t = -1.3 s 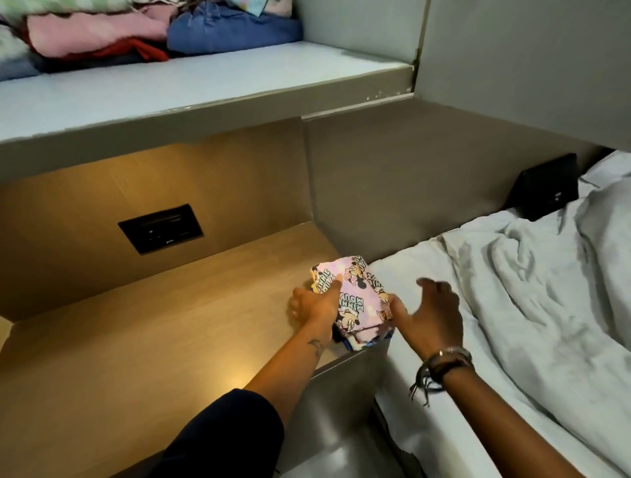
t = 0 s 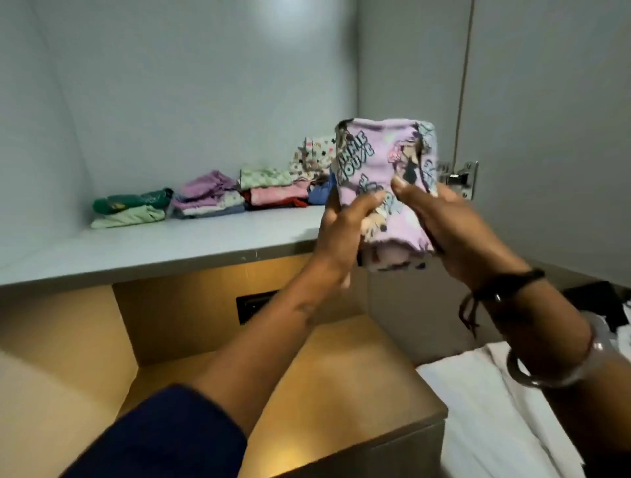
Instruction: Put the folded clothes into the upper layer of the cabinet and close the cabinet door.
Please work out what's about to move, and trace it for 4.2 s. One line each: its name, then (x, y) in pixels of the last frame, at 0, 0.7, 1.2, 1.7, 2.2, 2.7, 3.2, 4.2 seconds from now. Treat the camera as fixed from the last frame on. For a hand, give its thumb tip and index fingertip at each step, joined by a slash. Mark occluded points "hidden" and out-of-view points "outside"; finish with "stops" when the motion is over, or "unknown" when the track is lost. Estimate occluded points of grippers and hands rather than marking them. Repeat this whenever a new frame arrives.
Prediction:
folded clothes stack with pink cartoon print: (386, 187) (373, 187) (383, 179) (383, 179) (383, 179) (383, 179) (383, 179) hidden
gray-brown cabinet door with black handle: hidden hidden hidden hidden outside (6, 21) outside outside
gray-brown cabinet door with black handle: (552, 138) (552, 138) (552, 138) (552, 138) (552, 138) (552, 138) (552, 138) (445, 64)
left hand: (382, 196)/(373, 187) (362, 172)/(382, 185) (109, 250)/(73, 209) unknown
right hand: (394, 178)/(387, 179) (380, 170)/(386, 170) (60, 55)/outside unknown

